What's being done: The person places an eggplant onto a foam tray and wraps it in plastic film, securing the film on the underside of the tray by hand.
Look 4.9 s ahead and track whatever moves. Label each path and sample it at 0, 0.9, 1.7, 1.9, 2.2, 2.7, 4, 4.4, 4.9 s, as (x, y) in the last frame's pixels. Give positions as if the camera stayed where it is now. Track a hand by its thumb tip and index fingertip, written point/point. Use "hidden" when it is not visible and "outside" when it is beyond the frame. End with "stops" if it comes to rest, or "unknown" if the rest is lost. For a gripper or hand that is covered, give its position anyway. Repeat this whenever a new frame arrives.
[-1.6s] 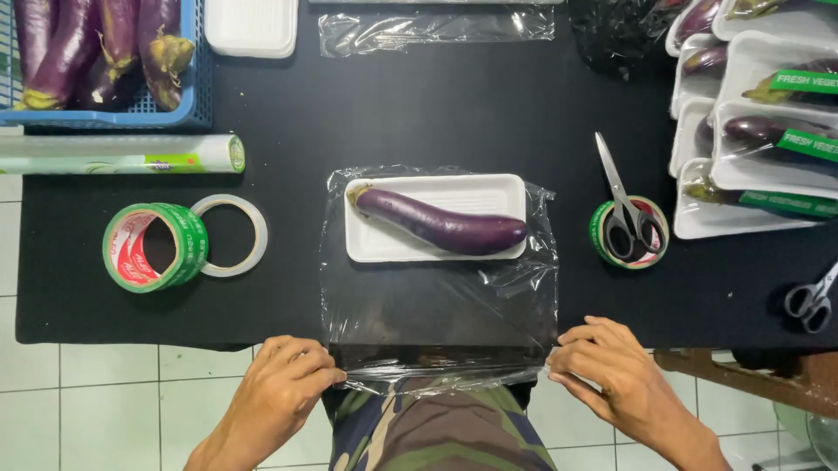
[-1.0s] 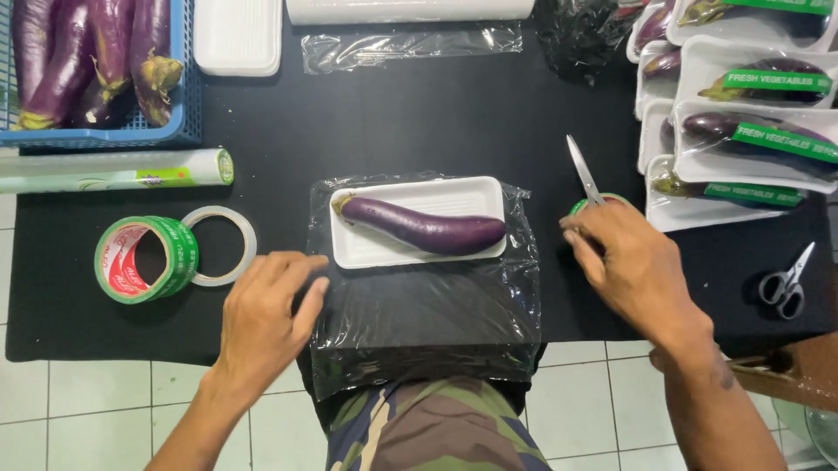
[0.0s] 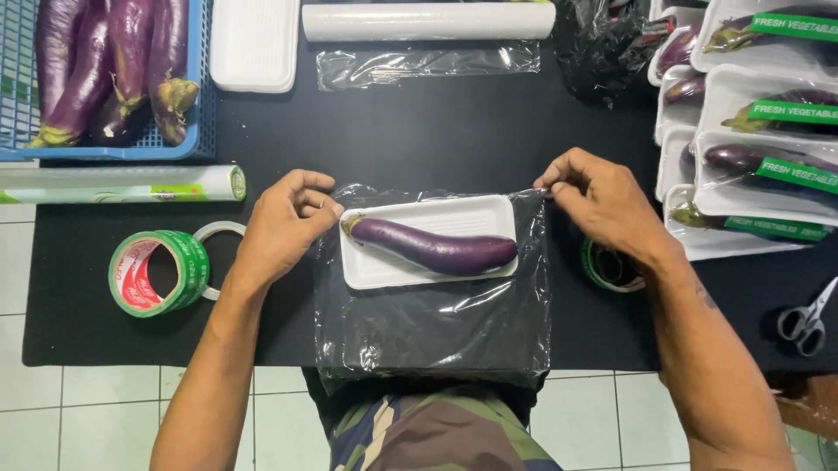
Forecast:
left hand: (334, 212)/(334, 189) (347, 196)/(345, 161) (426, 195)/(425, 199) (429, 194)/(428, 197) (427, 193)/(427, 195) (461, 191)/(460, 189) (459, 179)/(462, 162) (465, 180)/(463, 186) (470, 179)/(468, 187)
right hand: (555, 189)/(547, 184) (430, 183)/(438, 195) (441, 197)/(450, 202) (452, 186)/(461, 200) (458, 180)/(463, 194) (527, 197)/(523, 203) (474, 183)/(478, 193) (492, 170)/(487, 180) (517, 188)/(511, 183)

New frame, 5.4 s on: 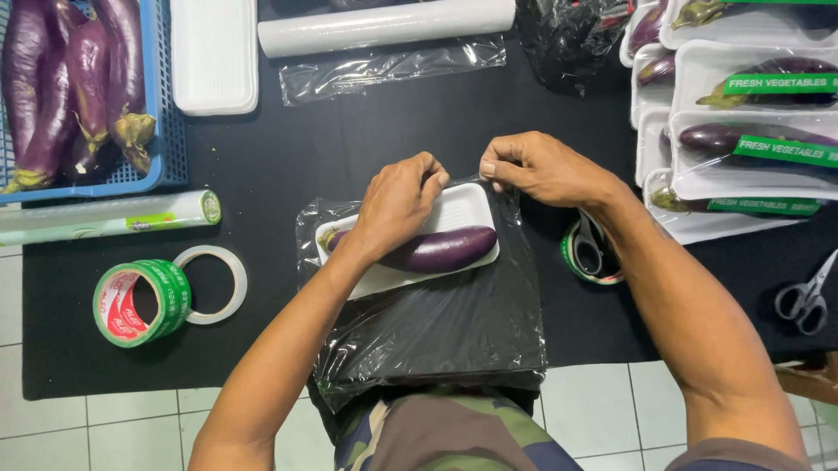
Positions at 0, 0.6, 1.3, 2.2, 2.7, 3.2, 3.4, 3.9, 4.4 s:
long purple eggplant: (420, 251) (420, 251) (425, 249) (423, 241) (424, 239) stops
clear plastic film sheet: (423, 289) (427, 285) (428, 281) (432, 274) stops
left hand: (441, 175)/(440, 185) (457, 168)/(456, 178) (455, 161)/(452, 176) (475, 150)/(470, 161) (471, 148)/(467, 150) (501, 148)/(494, 151) (478, 101)/(477, 109) (453, 133)/(453, 136) (445, 126)/(447, 124)
right hand: (481, 169)/(486, 186) (488, 170)/(488, 177) (495, 146)/(494, 163) (496, 172)/(493, 170) (496, 170)/(494, 169) (499, 169)/(496, 170) (498, 164)/(500, 171) (498, 166)/(495, 165) (496, 165)/(495, 165)

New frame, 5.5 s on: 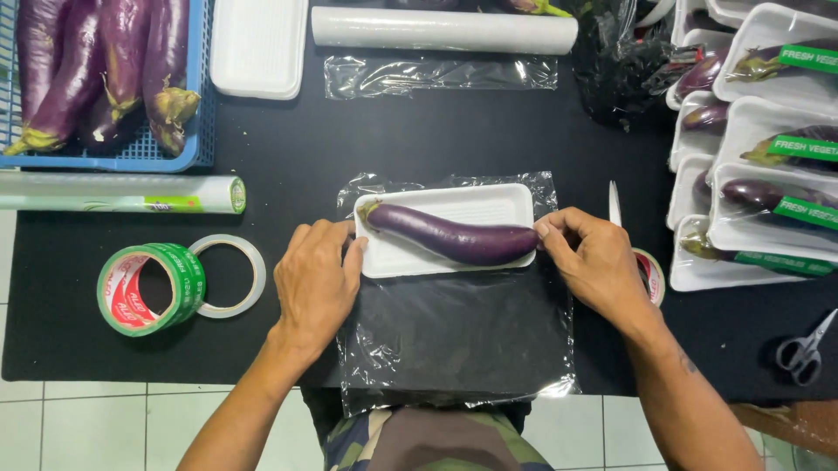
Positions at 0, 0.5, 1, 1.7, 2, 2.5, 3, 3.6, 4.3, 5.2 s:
long purple eggplant: (446, 238) (453, 222) (453, 222) (453, 222) (453, 222) (445, 216) (451, 221) (452, 218) stops
white foam tray: (445, 230) (450, 212) (450, 212) (450, 212) (450, 212) (442, 202) (447, 214) (448, 210) stops
clear plastic film sheet: (454, 290) (453, 287) (450, 277) (441, 269) stops
left hand: (359, 243)/(353, 235) (361, 188)/(357, 179) (346, 166)/(351, 171) (331, 156)/(334, 148) (313, 154)/(313, 154) (353, 208)/(344, 208) (361, 214)/(354, 213) (360, 210)/(355, 208) (355, 143)/(357, 140) (357, 145)/(362, 138)
right hand: (545, 228)/(538, 234) (548, 185)/(540, 171) (550, 170)/(549, 173) (552, 164)/(548, 151) (577, 142)/(567, 138) (539, 203)/(531, 202) (541, 219)/(533, 220) (541, 217)/(535, 217) (556, 151)/(553, 145) (517, 168)/(512, 152)

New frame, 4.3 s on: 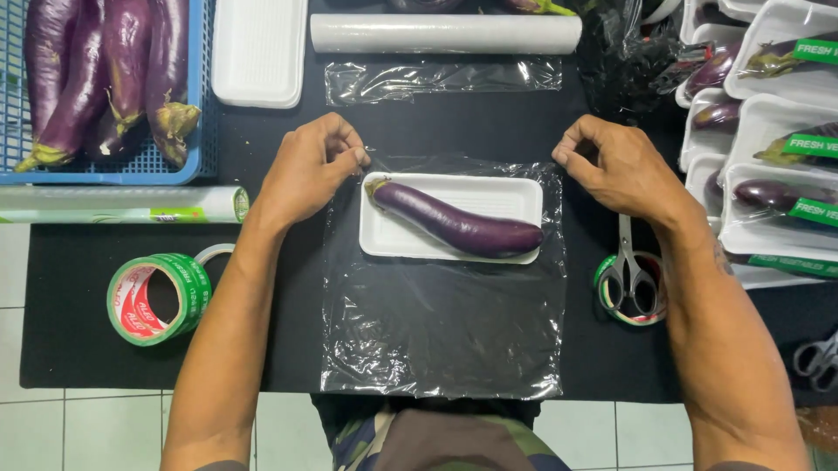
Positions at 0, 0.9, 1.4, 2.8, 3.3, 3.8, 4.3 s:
left hand: (360, 155)/(361, 151) (362, 157)/(367, 150) (379, 171)/(386, 163) (360, 216)/(354, 225) (368, 163)/(380, 143) (357, 176)/(372, 183) (352, 177)/(367, 190)
right hand: (564, 159)/(561, 152) (523, 177)/(518, 160) (523, 174)/(514, 169) (526, 170)/(523, 167) (490, 178)/(483, 165) (515, 191)/(509, 194) (457, 258)/(460, 210)

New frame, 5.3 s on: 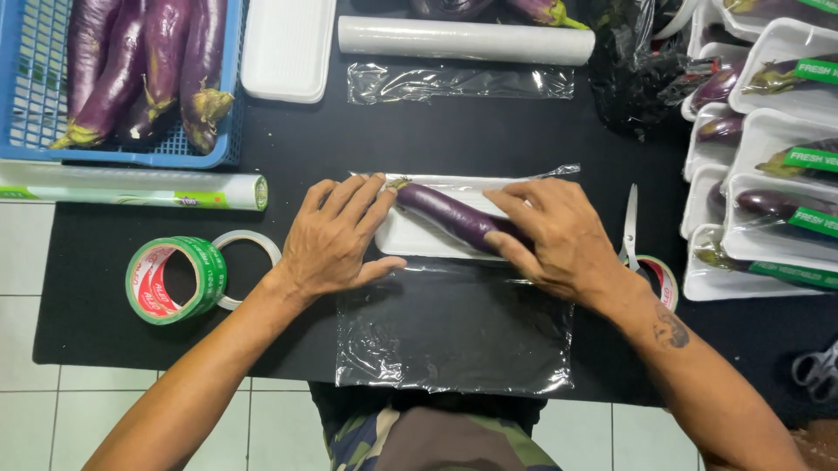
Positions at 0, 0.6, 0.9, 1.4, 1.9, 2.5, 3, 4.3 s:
clear plastic film sheet: (456, 281) (463, 281) (463, 283) (461, 290) (465, 292) (474, 279) (474, 194) (474, 205)
left hand: (409, 263)/(395, 192) (489, 230)/(486, 194) (487, 236)/(482, 197) (461, 293)/(462, 239) (375, 384)/(370, 388) (365, 267)/(364, 287) (372, 109)/(366, 116) (420, 170)/(408, 171)
right hand: (490, 234)/(486, 196) (547, 185)/(548, 193) (541, 204)/(542, 200) (577, 308)/(566, 306) (576, 402)/(572, 398) (655, 289)/(658, 281) (585, 145)/(589, 152) (508, 178)/(514, 177)

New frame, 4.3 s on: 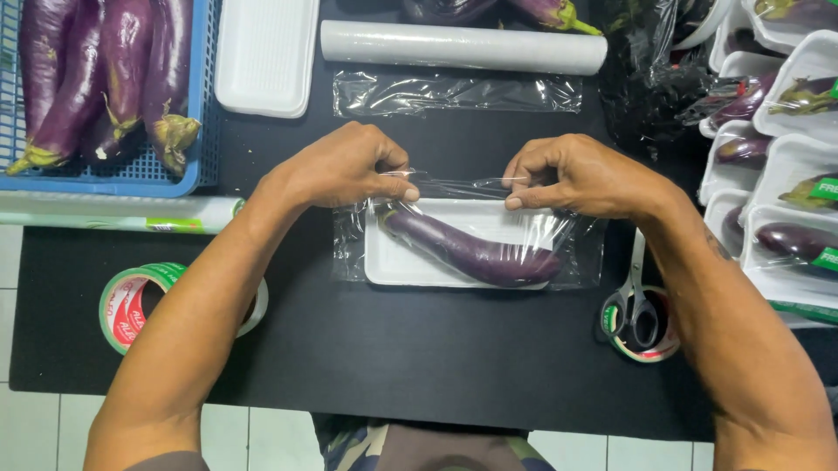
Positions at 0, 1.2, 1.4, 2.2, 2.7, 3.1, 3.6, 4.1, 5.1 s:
long purple eggplant: (469, 254) (470, 297) hidden hidden hidden hidden hidden hidden (494, 277)
white foam tray: (458, 243) (474, 271) (464, 298) (473, 308) (472, 309) (466, 310) (472, 316) (469, 314) (480, 263)
clear plastic film sheet: (467, 233) (474, 294) (457, 324) (467, 330) (463, 318) (458, 314) (468, 325) (470, 321) (501, 275)
left hand: (410, 191)/(398, 191) (400, 263)/(386, 287) (397, 313)/(389, 332) (402, 297)/(383, 317) (396, 287)/(369, 305) (383, 292)/(355, 305) (477, 366)/(487, 354) (453, 332)/(498, 310) (455, 258)/(454, 275)
right hand: (505, 205)/(511, 203) (549, 298)/(561, 295) (542, 334)/(554, 327) (530, 324)/(548, 335) (523, 317)/(555, 332) (518, 315)/(548, 331) (518, 318)/(551, 335) (518, 321)/(550, 333) (701, 209)/(619, 214)

